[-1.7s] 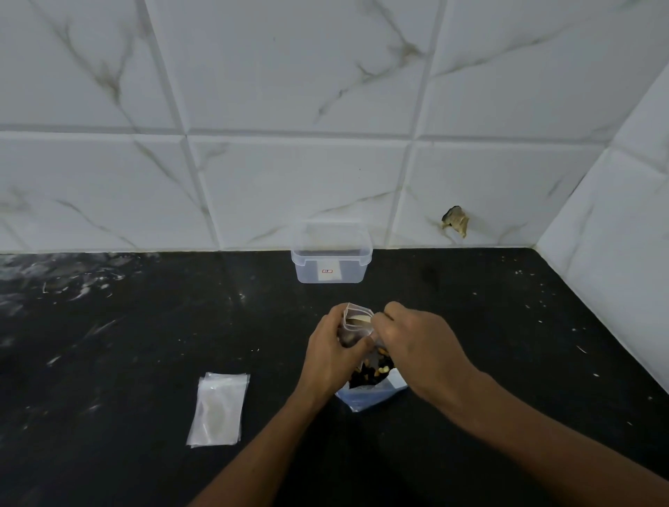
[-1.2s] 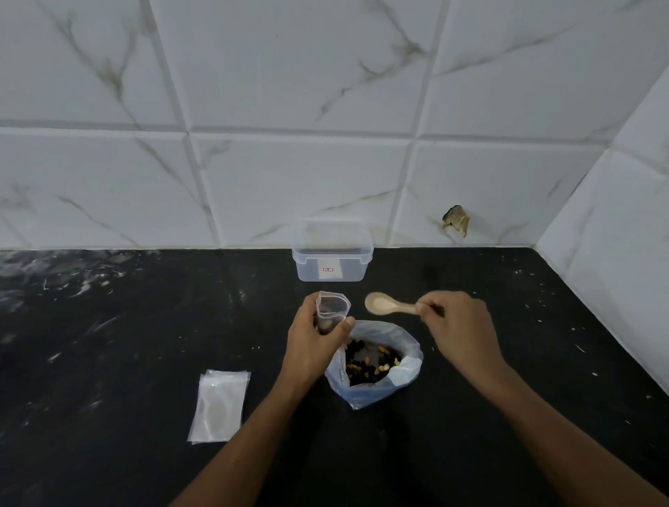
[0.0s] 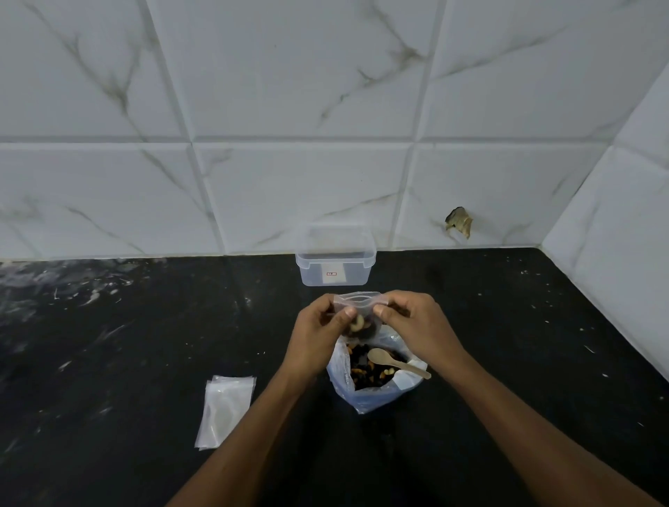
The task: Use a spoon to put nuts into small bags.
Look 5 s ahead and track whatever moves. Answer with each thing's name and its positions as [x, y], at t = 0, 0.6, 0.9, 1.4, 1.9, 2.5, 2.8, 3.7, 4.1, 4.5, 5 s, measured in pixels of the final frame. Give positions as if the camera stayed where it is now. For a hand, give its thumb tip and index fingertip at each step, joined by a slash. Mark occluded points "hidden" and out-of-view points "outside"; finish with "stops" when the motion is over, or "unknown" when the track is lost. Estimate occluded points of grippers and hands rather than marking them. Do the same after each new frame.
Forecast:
small clear zip bag: [360, 315] [364, 312] [365, 314] [368, 320] [367, 321] [366, 319] [367, 319] [365, 320] [363, 326] [352, 325] [305, 302]
left hand: [350, 310]/[357, 306] [353, 300]/[360, 298] [352, 296]/[360, 301] [362, 302]/[368, 303] [359, 303]/[365, 305] [359, 302]/[363, 305] [348, 300]/[352, 304] [359, 304]/[363, 306] [351, 307]/[354, 310] [335, 308]/[339, 312] [288, 305]/[288, 291]
right hand: [378, 308]/[368, 307] [379, 301]/[375, 302] [377, 304]/[373, 299] [375, 305]/[371, 307] [379, 304]/[375, 306] [386, 303]/[382, 305] [389, 303]/[384, 306] [379, 308]/[375, 310] [380, 314]/[376, 315] [362, 323]/[362, 299] [314, 313]/[311, 303]

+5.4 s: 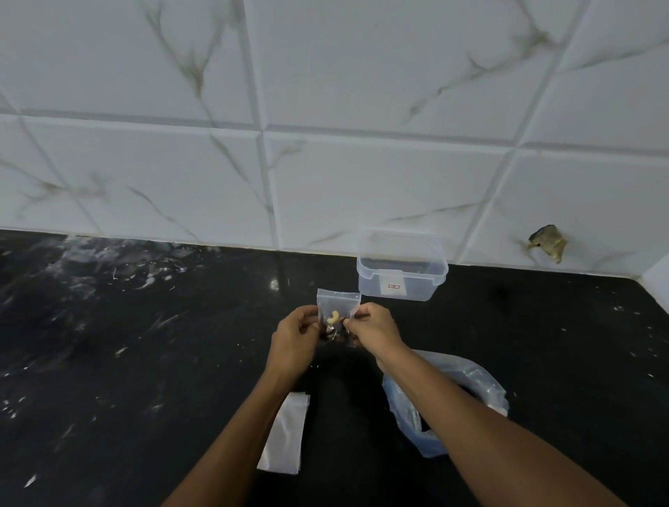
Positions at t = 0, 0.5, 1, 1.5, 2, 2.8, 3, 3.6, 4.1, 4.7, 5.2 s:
small clear zip bag: [337, 316] [325, 326] stops
small clear zip bag: hidden hidden hidden [280, 430] [281, 432] [322, 384] [345, 370] [399, 360] [420, 383] [442, 375] [424, 365]
left hand: [316, 324]/[322, 307] [303, 334]/[317, 334] [279, 351]/[290, 332] [256, 410]/[261, 418] [252, 423]/[263, 428] [311, 354]/[316, 377] [333, 349]/[340, 369] [399, 346]/[410, 366] [400, 368]/[395, 383] [473, 417]/[434, 327] [448, 384]/[431, 338]
right hand: [344, 322]/[347, 314] [333, 330]/[334, 331] [330, 354]/[331, 348] [302, 422]/[310, 416] [299, 428]/[298, 435] [331, 388]/[335, 393] [346, 388]/[355, 392] [402, 356]/[397, 361] [447, 372]/[444, 381] [464, 366]/[466, 379] [490, 376]/[495, 391]

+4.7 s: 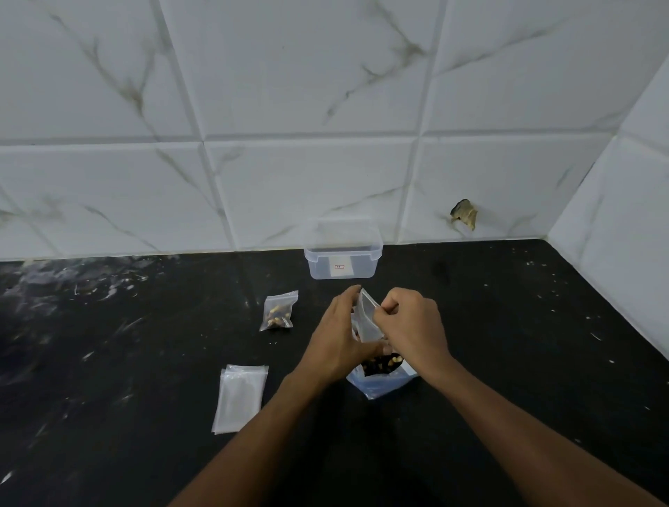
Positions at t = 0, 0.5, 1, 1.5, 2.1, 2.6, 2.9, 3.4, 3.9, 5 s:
wooden spoon: [406, 352] [406, 352] [408, 341] [395, 351] [388, 355] [400, 343] [407, 301] [377, 305] [406, 308] [399, 346]
small clear zip bag: [366, 319] [350, 312] [353, 337] [359, 344] [358, 344] [339, 328] [351, 324] [357, 314] [340, 320] [352, 336]
left hand: [392, 347]/[360, 285] [369, 323]/[354, 291] [368, 355]/[359, 313] [376, 361]/[368, 325] [373, 361]/[367, 325] [358, 342]/[344, 308] [368, 339]/[355, 303] [376, 326]/[358, 297] [357, 329]/[342, 302] [365, 349]/[358, 319]
right hand: [381, 308]/[382, 317] [408, 317]/[413, 328] [424, 339]/[421, 341] [410, 348]/[404, 352] [405, 354]/[396, 358] [430, 351]/[421, 347] [441, 306]/[432, 304] [393, 323]/[395, 320] [427, 297]/[420, 301] [422, 352]/[414, 347]

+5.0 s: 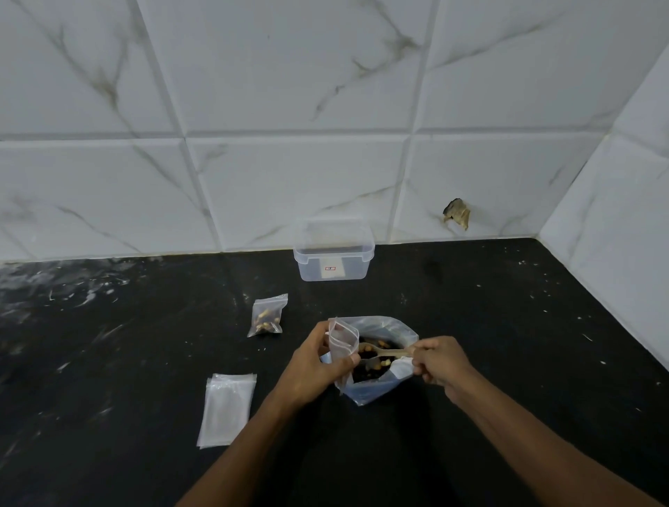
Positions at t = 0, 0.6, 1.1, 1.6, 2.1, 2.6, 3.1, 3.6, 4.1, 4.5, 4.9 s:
wooden spoon: [392, 352] [394, 295] [371, 314] [402, 324] [386, 359] [382, 362] [404, 328] [382, 299] [367, 309] [400, 305] [386, 349]
small clear zip bag: [343, 344] [348, 321] [352, 321] [338, 330] [346, 340] [346, 341] [337, 327] [351, 317] [349, 318] [329, 326] [333, 339]
left hand: [357, 358]/[350, 326] [364, 332]/[350, 300] [369, 332]/[353, 305] [355, 339]/[341, 313] [362, 353]/[354, 322] [362, 352]/[352, 323] [354, 336]/[339, 308] [366, 325]/[350, 297] [364, 326]/[350, 302] [347, 333]/[331, 310] [353, 348]/[340, 321]
right hand: [416, 358]/[407, 353] [427, 291]/[416, 290] [390, 333]/[391, 327] [421, 309]/[414, 313] [403, 348]/[403, 365] [402, 358]/[394, 360] [437, 330]/[426, 329] [413, 289]/[403, 292] [390, 332]/[391, 332] [426, 304]/[420, 304] [402, 346]/[398, 352]

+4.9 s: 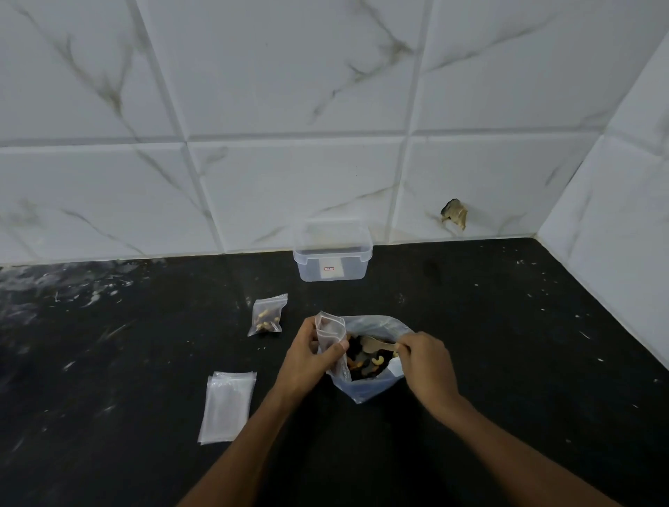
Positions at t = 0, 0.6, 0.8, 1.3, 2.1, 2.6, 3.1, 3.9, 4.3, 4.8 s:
wooden spoon: [384, 346] [377, 352] [386, 351] [391, 297] [386, 289] [391, 345] [383, 350] [374, 360] [381, 357] [396, 339]
small clear zip bag: [330, 337] [332, 337] [328, 334] [340, 321] [336, 322] [337, 334] [341, 336] [339, 335] [336, 334] [338, 327]
left hand: [350, 344]/[337, 319] [349, 345]/[338, 321] [344, 341]/[332, 318] [355, 330]/[340, 301] [354, 331]/[339, 306] [351, 342]/[339, 317] [354, 345]/[343, 319] [353, 343]/[341, 318] [351, 343]/[340, 318] [351, 339]/[340, 310]
right hand: [399, 343]/[395, 350] [399, 351]/[391, 351] [413, 353]/[406, 350] [426, 297]/[415, 297] [411, 292]/[404, 290] [402, 348]/[397, 341] [399, 342]/[395, 350] [389, 354]/[381, 361] [405, 355]/[396, 358] [429, 346]/[418, 343]

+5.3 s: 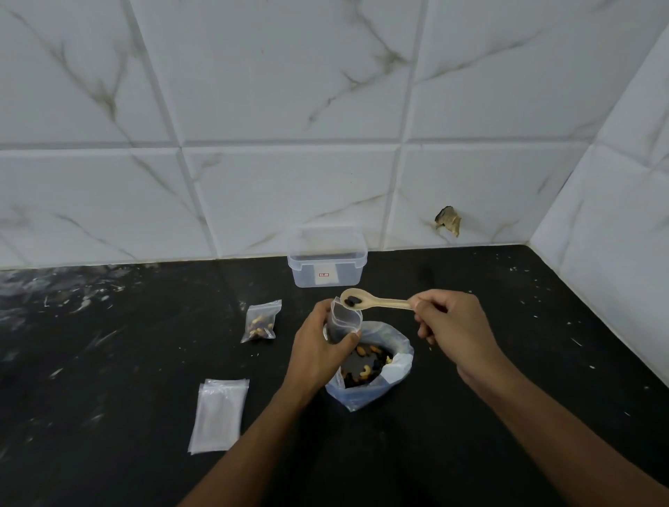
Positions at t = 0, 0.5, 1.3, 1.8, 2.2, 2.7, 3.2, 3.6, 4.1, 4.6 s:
wooden spoon: [380, 302] [362, 315] [370, 354] [367, 362] [366, 363] [387, 337] [366, 311] [377, 295] [388, 355] [390, 355]
small clear zip bag: [343, 323] [342, 323] [328, 341] [327, 339] [326, 340] [327, 334] [348, 319] [338, 321] [331, 327] [352, 321]
left hand: [357, 333]/[343, 302] [355, 333]/[343, 307] [348, 349]/[336, 325] [345, 347]/[333, 323] [344, 348]/[333, 324] [341, 344]/[330, 319] [360, 328]/[348, 306] [353, 329]/[339, 305] [350, 337]/[334, 311] [369, 336]/[351, 306]
right hand: [416, 300]/[406, 302] [388, 340]/[382, 331] [387, 355]/[379, 360] [384, 361]/[378, 369] [386, 365]/[377, 364] [417, 346]/[407, 342] [390, 322]/[385, 329] [409, 306]/[402, 298] [404, 361]/[399, 367] [366, 321]/[361, 320]

